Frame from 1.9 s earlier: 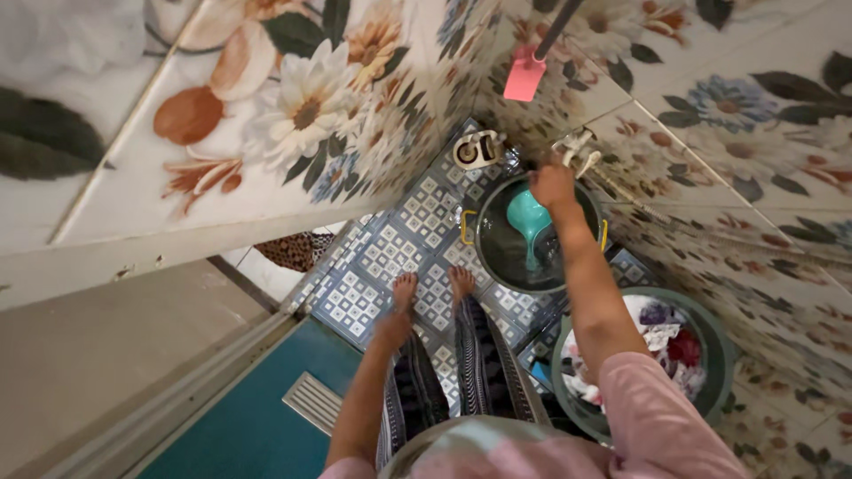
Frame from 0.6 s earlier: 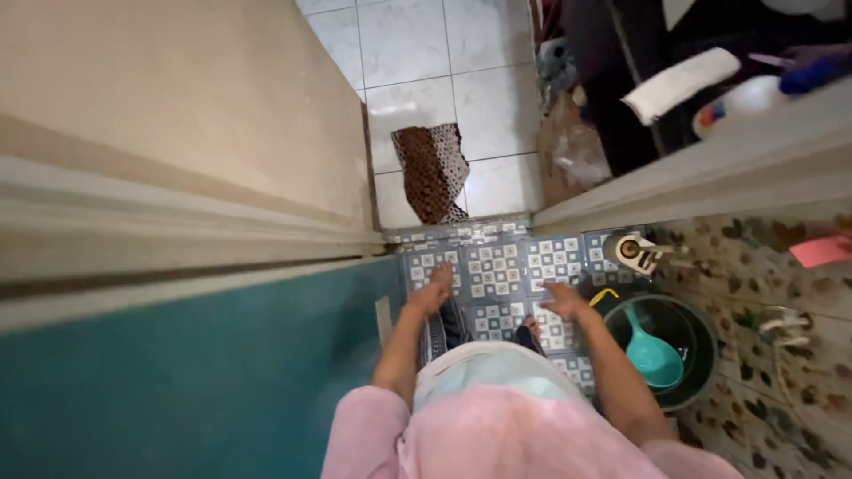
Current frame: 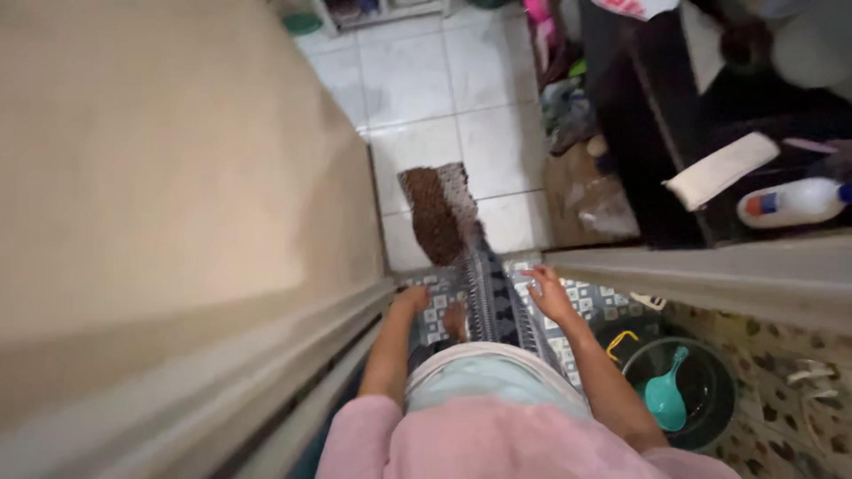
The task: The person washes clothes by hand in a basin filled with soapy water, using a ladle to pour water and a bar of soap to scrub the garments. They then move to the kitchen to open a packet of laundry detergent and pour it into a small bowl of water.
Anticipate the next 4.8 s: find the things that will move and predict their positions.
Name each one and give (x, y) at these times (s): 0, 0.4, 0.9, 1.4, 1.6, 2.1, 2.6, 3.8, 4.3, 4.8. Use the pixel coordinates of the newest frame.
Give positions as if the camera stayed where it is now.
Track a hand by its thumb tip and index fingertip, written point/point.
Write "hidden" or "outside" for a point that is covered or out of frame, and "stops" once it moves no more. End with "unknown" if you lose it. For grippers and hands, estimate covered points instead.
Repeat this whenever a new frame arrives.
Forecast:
white and pink Giv soap pouch: (636, 7) (636, 7) (636, 7) (636, 7) (636, 7) (631, 4) (548, 70) outside outside outside
left hand: (436, 294)/(434, 292) (412, 212)/(411, 213) (397, 159)/(394, 162) (399, 145)/(395, 148) (401, 139)/(399, 139) (469, 50)/(472, 46) outside/(496, 5) outside outside (368, 11)/(364, 12)
right hand: (523, 283)/(518, 268) (498, 214)/(489, 206) (478, 140)/(473, 135) (511, 111)/(507, 105) (561, 72)/(567, 43) outside outside outside outside outside

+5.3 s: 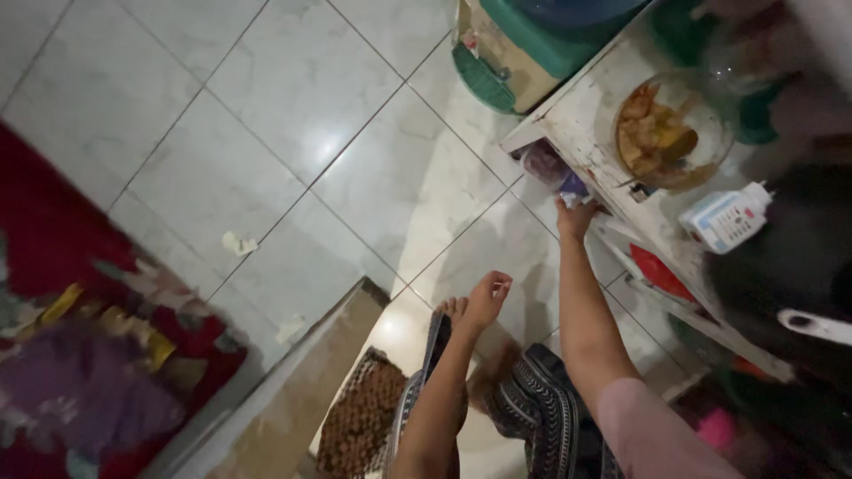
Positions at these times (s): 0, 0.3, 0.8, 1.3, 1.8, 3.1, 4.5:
purple Sunlight refill pouch: (572, 186) (570, 183) (569, 189) (563, 203) (536, 259) outside outside
left hand: (508, 284)/(507, 280) (495, 276)/(495, 273) (510, 245)/(508, 243) (533, 180)/(503, 159) (528, 204)/(534, 200) outside outside
right hand: (555, 170)/(594, 159) (574, 159)/(592, 154) (564, 196)/(572, 196) (557, 226)/(560, 233) (560, 272)/(553, 287) outside outside

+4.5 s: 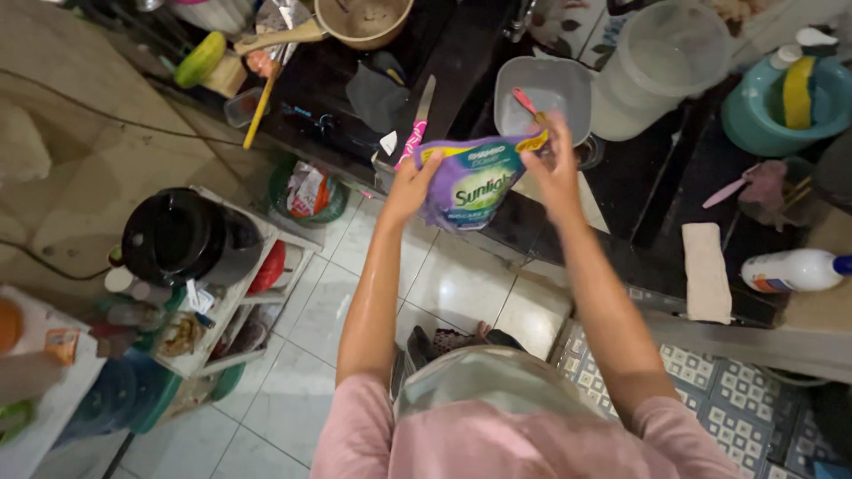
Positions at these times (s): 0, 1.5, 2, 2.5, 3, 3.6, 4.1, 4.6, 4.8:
purple Sunlight refill pouch: (477, 180) (486, 173) (497, 167) stops
knife with pink handle: (418, 124) (418, 124) (422, 115) (422, 125) (408, 137) (474, 163) (461, 150) (462, 133) (458, 129)
left hand: (438, 155)/(445, 163) (454, 166)/(460, 157) (358, 166)/(362, 153) (387, 164)/(391, 144) (387, 143)/(389, 124) (438, 131)/(438, 124) stops
right hand: (530, 154)/(559, 119) (477, 129)/(465, 112) (404, 160)/(405, 148) (403, 161)/(410, 142) (407, 176)/(411, 151) (472, 202)/(483, 154) (455, 200)/(466, 155) (454, 179)/(468, 135) (452, 176)/(464, 134)

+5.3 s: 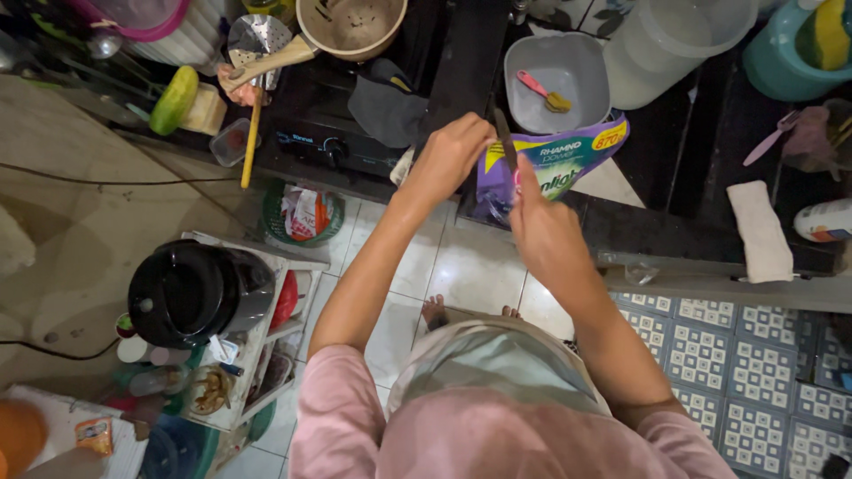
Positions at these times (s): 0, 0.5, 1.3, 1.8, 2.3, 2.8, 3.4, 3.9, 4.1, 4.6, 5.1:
purple Sunlight refill pouch: (552, 164) (557, 161) (553, 163) (552, 159) (549, 165) (542, 166) (543, 162) (541, 157) (539, 165) (539, 163) (527, 172)
knife with pink handle: (510, 153) (498, 141) (504, 159) (507, 160) (519, 186) (500, 187) (502, 186) (487, 161) (495, 187) (488, 185) (465, 195)
left hand: (489, 142)/(488, 136) (489, 140)/(487, 135) (504, 138)/(502, 129) (492, 142)/(488, 131) (491, 143)/(486, 135) (487, 138)/(483, 131) (489, 137)/(484, 126) (485, 137)/(477, 127) (484, 134)/(478, 125) (478, 136)/(478, 128) (449, 103)/(446, 99)
right hand: (513, 193)/(523, 147) (506, 168)/(514, 143) (511, 174)/(516, 177) (514, 174)/(516, 179) (520, 192)/(511, 198) (503, 194)/(499, 197) (501, 191)/(494, 195) (487, 176)/(479, 183) (494, 189)/(488, 202) (491, 201)/(485, 209) (472, 216)/(464, 220)

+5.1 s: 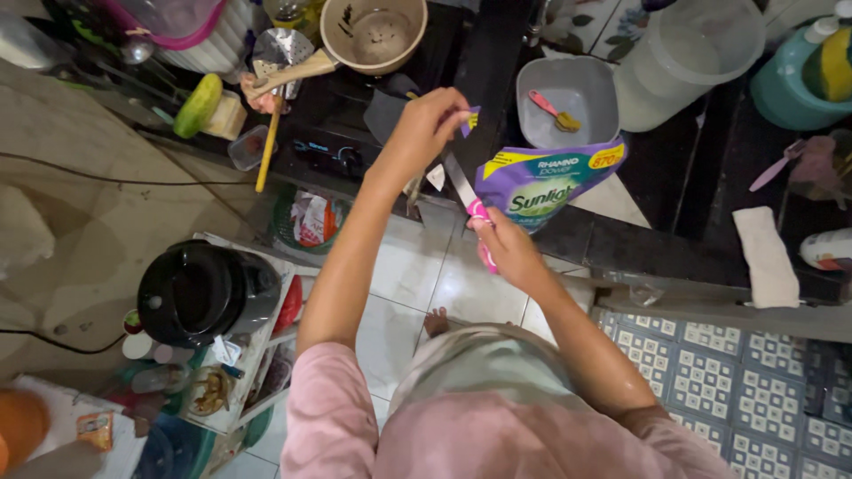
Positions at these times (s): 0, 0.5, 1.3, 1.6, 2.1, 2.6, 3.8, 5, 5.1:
knife with pink handle: (473, 204) (536, 129) (477, 94) (484, 100) stops
small purple and yellow pouch corner: (470, 120) (456, 143) (452, 143) stops
teal soap dispenser tub: (801, 88) (801, 88) (801, 88) (801, 88) (801, 88) (806, 88) (645, 237) (638, 237) (638, 238)
teal pump lid with yellow sponge: (821, 65) (821, 65) (821, 65) (821, 65) (821, 65) (821, 70) (657, 229) (693, 208) (702, 207)
left hand: (462, 114)/(459, 109) (450, 138)/(445, 134) (442, 137)/(443, 114) (514, 155)/(515, 120) (649, 251)/(668, 233) (633, 242)/(643, 228) (611, 276)/(602, 189) (611, 251)/(602, 197) (611, 249)/(602, 197)
right hand: (479, 224)/(471, 228) (558, 158)/(558, 139) (506, 127)/(486, 89) (566, 81)/(568, 38) (757, 129)/(786, 98) (779, 111)/(780, 105) (633, 285)/(633, 264) (699, 261)/(707, 241) (711, 256)/(724, 242)

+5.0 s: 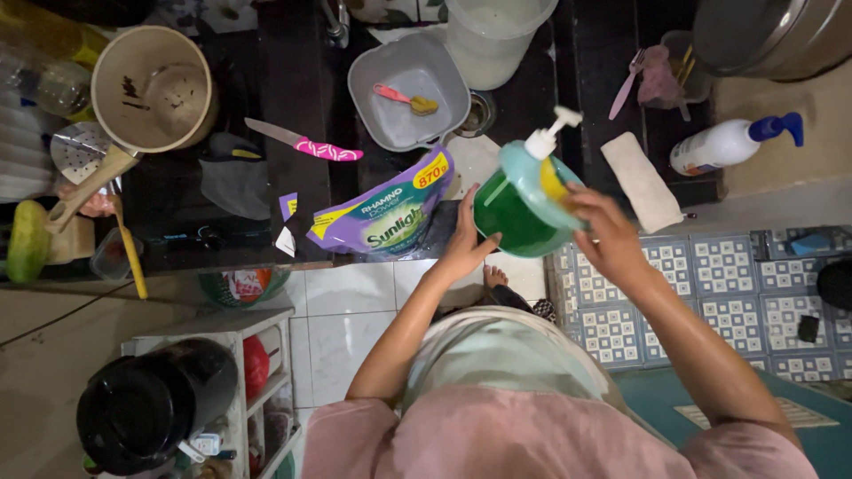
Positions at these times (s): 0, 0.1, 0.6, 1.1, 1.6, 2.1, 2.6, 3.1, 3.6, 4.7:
purple Sunlight refill pouch: (386, 212) (386, 212) (386, 212) (386, 212) (386, 212) (386, 212) (386, 212) (386, 212) (386, 212) (402, 227)
teal pump lid with yellow sponge: (546, 184) (552, 180) (538, 200) (597, 167) (596, 183) (601, 192) (602, 206) stops
left hand: (500, 238)/(473, 188) (499, 236)/(473, 188) (498, 238)/(473, 187) (497, 237)/(471, 190) (499, 234)/(470, 188) (492, 230)/(473, 186) (494, 220)/(473, 178) (493, 221)/(468, 180) (472, 248)/(468, 216) (384, 286)/(356, 259)
right hand: (573, 230)/(571, 211) (581, 222)/(584, 208) (580, 244)/(570, 226) (616, 215)/(622, 208) (605, 228)/(612, 216) (612, 240)/(616, 225) (603, 262)/(615, 239) (589, 269)/(615, 243) (540, 241)/(543, 212) (457, 200)/(460, 181)

